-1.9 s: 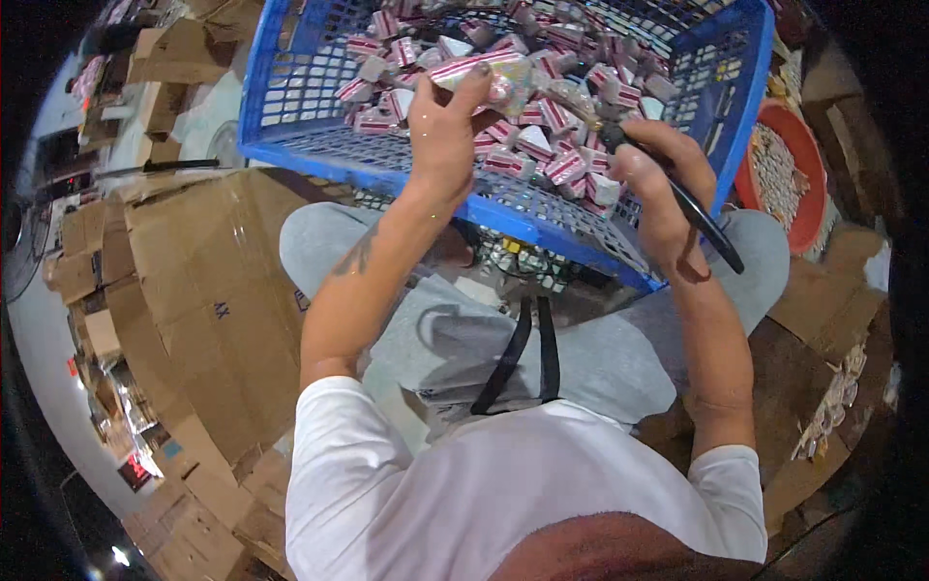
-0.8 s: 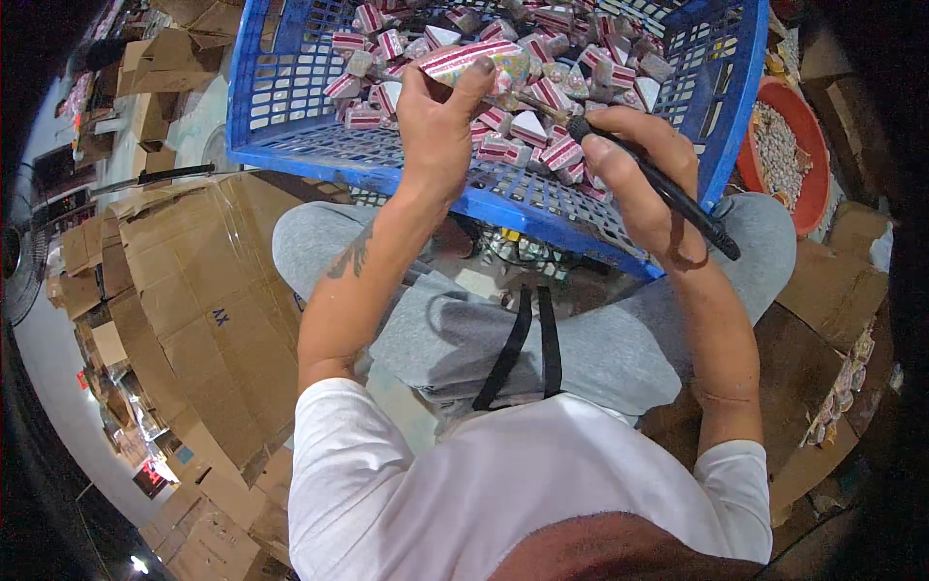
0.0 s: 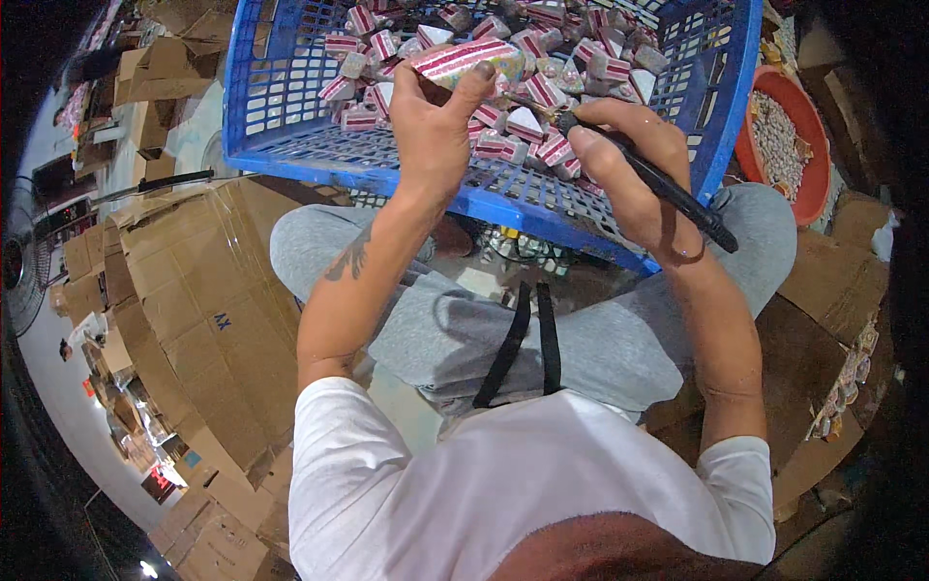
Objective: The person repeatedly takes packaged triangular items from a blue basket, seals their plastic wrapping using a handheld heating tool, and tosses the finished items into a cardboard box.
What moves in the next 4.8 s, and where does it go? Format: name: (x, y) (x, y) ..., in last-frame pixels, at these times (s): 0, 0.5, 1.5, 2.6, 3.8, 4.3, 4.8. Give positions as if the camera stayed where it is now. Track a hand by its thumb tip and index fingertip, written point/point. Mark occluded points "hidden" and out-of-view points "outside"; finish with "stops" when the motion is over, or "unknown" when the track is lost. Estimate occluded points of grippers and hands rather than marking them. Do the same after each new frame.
black handheld heating tool: (617, 150) (626, 152) (702, 109) (685, 90) (681, 84) (625, 110) (640, 107)
wrapped pink-striped triangular cake toy: (499, 147) (499, 147) (499, 147) (523, 139) (535, 121) (572, 151) (503, 90)
left hand: (488, 67)/(456, 58) (475, 67)/(460, 64) (130, 336)/(111, 339) (495, 143)/(506, 118) (513, 100)/(525, 86) (563, 123)/(543, 92) (470, 77)/(491, 56)
right hand: (580, 143)/(581, 117) (591, 144)/(589, 118) (703, 95)/(680, 64) (676, 64)/(659, 55) (673, 55)/(647, 35) (598, 61)/(599, 47) (632, 87)/(621, 56)

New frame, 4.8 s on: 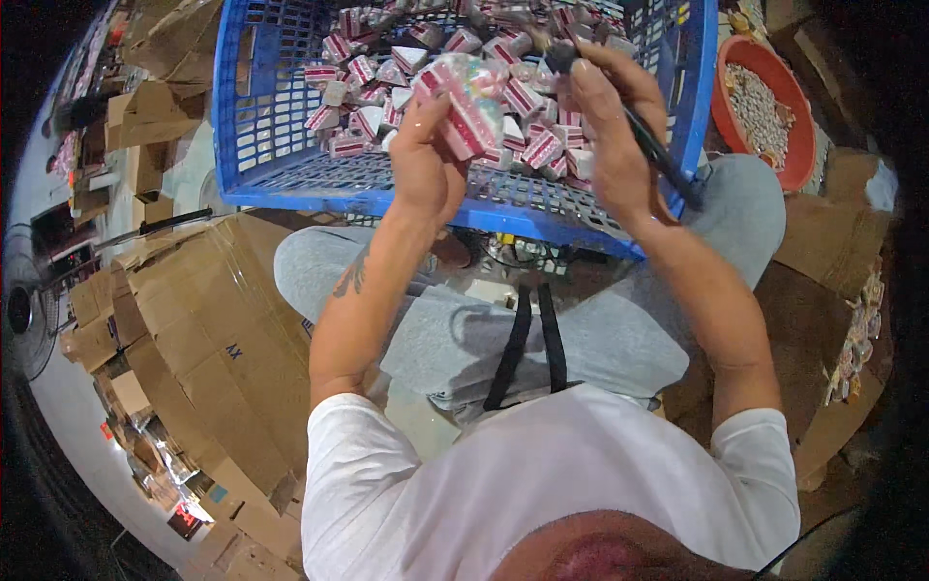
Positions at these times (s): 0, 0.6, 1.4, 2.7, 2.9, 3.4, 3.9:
black handheld heating tool: (602, 96) (608, 151) (604, 148) (605, 150) (609, 151) stops
wrapped pink-striped triangular cake toy: (464, 102) (434, 109) (438, 108) (441, 110) stops
left hand: (442, 92)/(460, 69) (410, 99)/(437, 65) (408, 94)/(440, 63) (412, 101)/(441, 68) (414, 101)/(445, 65) (419, 102)/(449, 69) (416, 101)/(452, 70)
right hand: (589, 78)/(578, 50) (572, 148)/(568, 121) (567, 149)/(567, 122) (566, 145)/(566, 124) (568, 143)/(567, 123) (571, 144)/(569, 125) (576, 138)/(572, 121)

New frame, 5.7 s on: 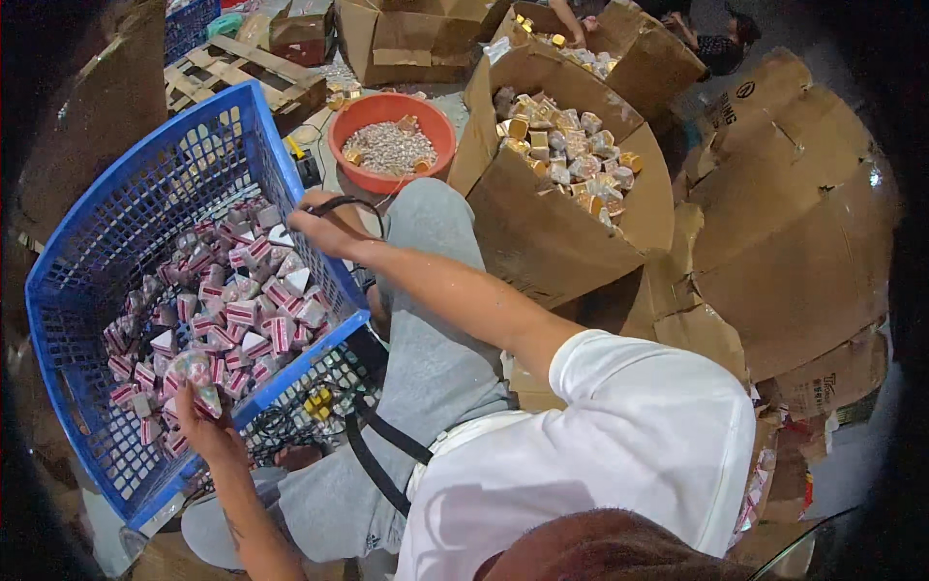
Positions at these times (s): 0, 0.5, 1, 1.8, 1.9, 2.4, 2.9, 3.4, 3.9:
black handheld heating tool: (328, 206) (317, 211) (326, 231) (300, 265) (300, 262) (286, 257) (261, 269) (238, 279) (228, 289)
wrapped pink-striped triangular cake toy: (193, 382) (232, 372) (232, 365) (200, 371) (193, 375) hidden hidden hidden hidden
left hand: (181, 387)/(190, 378) (221, 368)/(232, 363) (218, 358)/(232, 353) (182, 368)/(192, 361) (173, 379)/(176, 370) (94, 478)/(87, 467) (200, 500)/(150, 341) outside/(209, 450) (84, 430)/(52, 402)
right hand: (291, 223)/(301, 227) (299, 226)/(313, 226) (288, 222)/(294, 222) (273, 267)/(280, 258) (273, 265)/(279, 257) (262, 261)/(264, 249) (229, 273)/(244, 266) (204, 281)/(219, 281) (209, 291)/(214, 281)

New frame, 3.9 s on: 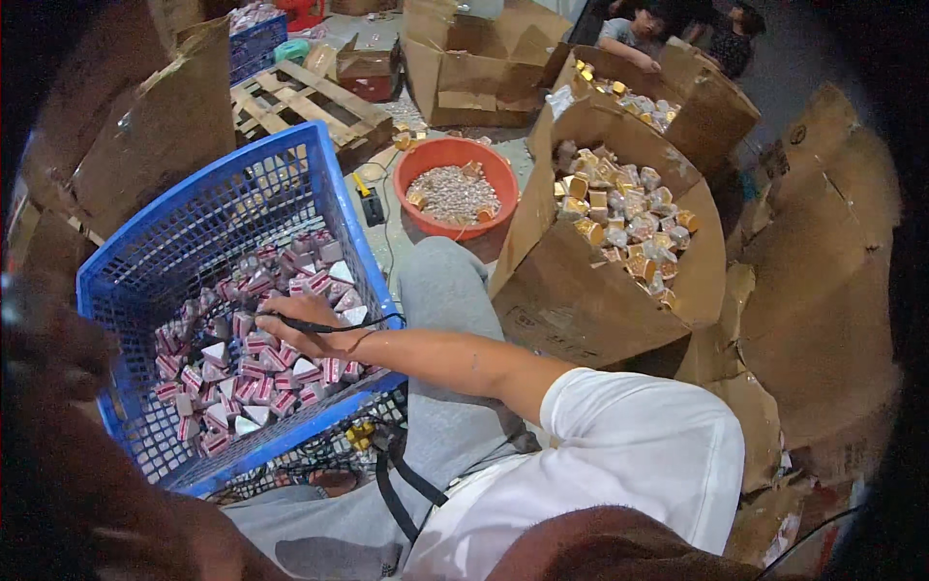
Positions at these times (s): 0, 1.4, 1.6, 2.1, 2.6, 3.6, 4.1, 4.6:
black handheld heating tool: (292, 321) (318, 302) (319, 312) (325, 297) (324, 314) (349, 251) (319, 285) (240, 303)
wrapped pink-striped triangular cake toy: hidden hidden hidden hidden hidden hidden (286, 326) (244, 346)
left hand: (138, 427)/(109, 398) (142, 362)/(82, 300) unknown
right hand: (273, 320)/(279, 311) (292, 298)/(307, 300) (287, 304)/(298, 307) (303, 287)/(315, 292) (304, 310)/(319, 304) (336, 247)/(346, 236) (295, 289)/(301, 277) (216, 311)/(219, 288)

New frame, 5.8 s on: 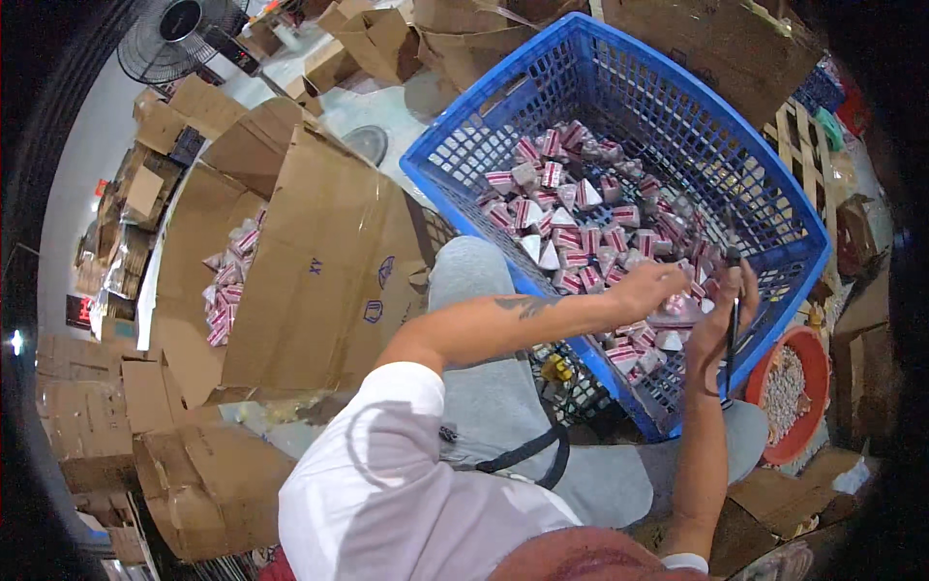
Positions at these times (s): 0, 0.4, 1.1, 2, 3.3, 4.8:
black handheld heating tool: (734, 290) (755, 289) (708, 323) (692, 332) (715, 337) (680, 333)
wrapped pink-striped triangular cake toy: (672, 304) (675, 297) (654, 230) (626, 212) hidden hidden
left hand: (685, 288)/(682, 296) (678, 284)/(674, 266) (662, 214)/(646, 200) (641, 221)/(634, 199) (550, 251)/(560, 229) (565, 257)/(572, 232)
right hand: (736, 276)/(742, 262) (749, 266)/(752, 256) (695, 314)/(704, 298) (670, 324)/(679, 299) (709, 318)/(716, 313) (674, 322)/(676, 313)

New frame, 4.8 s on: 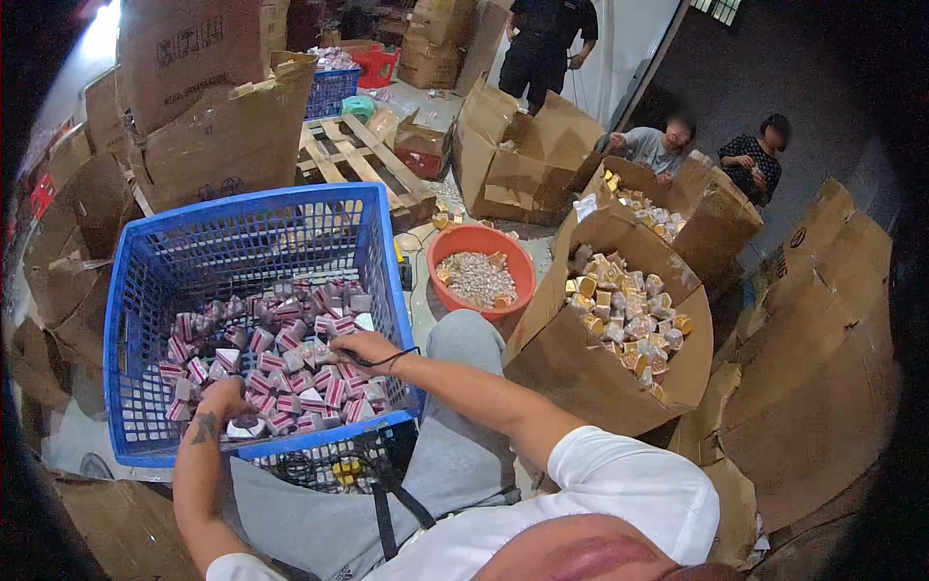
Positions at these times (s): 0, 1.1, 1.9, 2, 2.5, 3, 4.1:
black handheld heating tool: (350, 354) (337, 338) (341, 327) (331, 321) (335, 325) (331, 329) (329, 333)
wrapped pink-striped triangular cake toy: hidden (244, 371) (117, 325) hidden hidden hidden hidden
wrapped pink-striped triangular cake toy: hidden hidden hidden hidden hidden (258, 384) (303, 357)
left hand: (252, 411)/(239, 392) (257, 381)/(239, 361) (148, 354)/(129, 331) (81, 366)/(66, 347) (245, 391)/(225, 373) (269, 392)/(247, 380) (302, 351)/(308, 351)
right hand: (339, 356)/(333, 350) (314, 338)/(314, 337) (315, 326)/(316, 328) (306, 315)/(308, 320) (309, 319)/(307, 324) (306, 324)/(306, 329) (309, 337)/(311, 318)

